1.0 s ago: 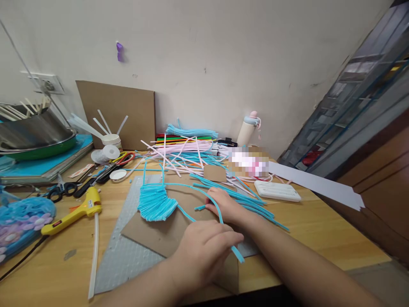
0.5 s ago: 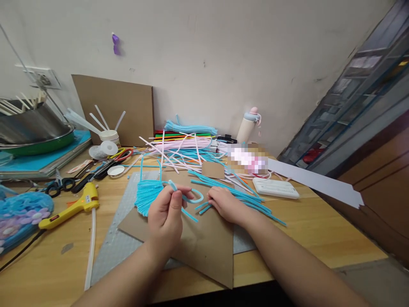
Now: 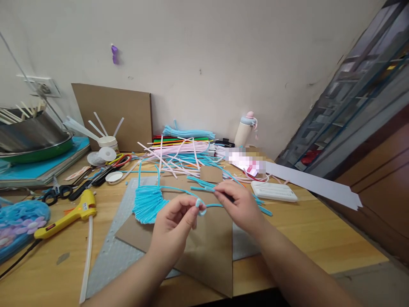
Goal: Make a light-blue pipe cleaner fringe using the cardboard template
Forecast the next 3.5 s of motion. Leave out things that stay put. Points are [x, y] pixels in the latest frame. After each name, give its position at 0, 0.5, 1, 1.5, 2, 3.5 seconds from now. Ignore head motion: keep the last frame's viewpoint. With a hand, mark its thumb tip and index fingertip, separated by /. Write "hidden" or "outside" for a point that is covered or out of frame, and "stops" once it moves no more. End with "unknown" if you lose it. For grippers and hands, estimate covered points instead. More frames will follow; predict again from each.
light-blue pipe cleaner tail of the fringe: [194, 197] [192, 197] [191, 201] [207, 182] [200, 179] [200, 200]
light-blue pipe cleaner: [243, 200] [239, 221] [265, 286] [289, 262] [266, 215] [267, 220]
left hand: [199, 208]/[200, 207] [203, 211]/[204, 208] [201, 216]/[203, 213] [217, 171]/[214, 169] [209, 158]/[207, 154] [202, 178]/[212, 170]
right hand: [219, 192]/[212, 191] [212, 212]/[207, 210] [212, 216]/[208, 217] [224, 171]/[219, 172] [217, 153]/[214, 160] [215, 176]/[216, 182]

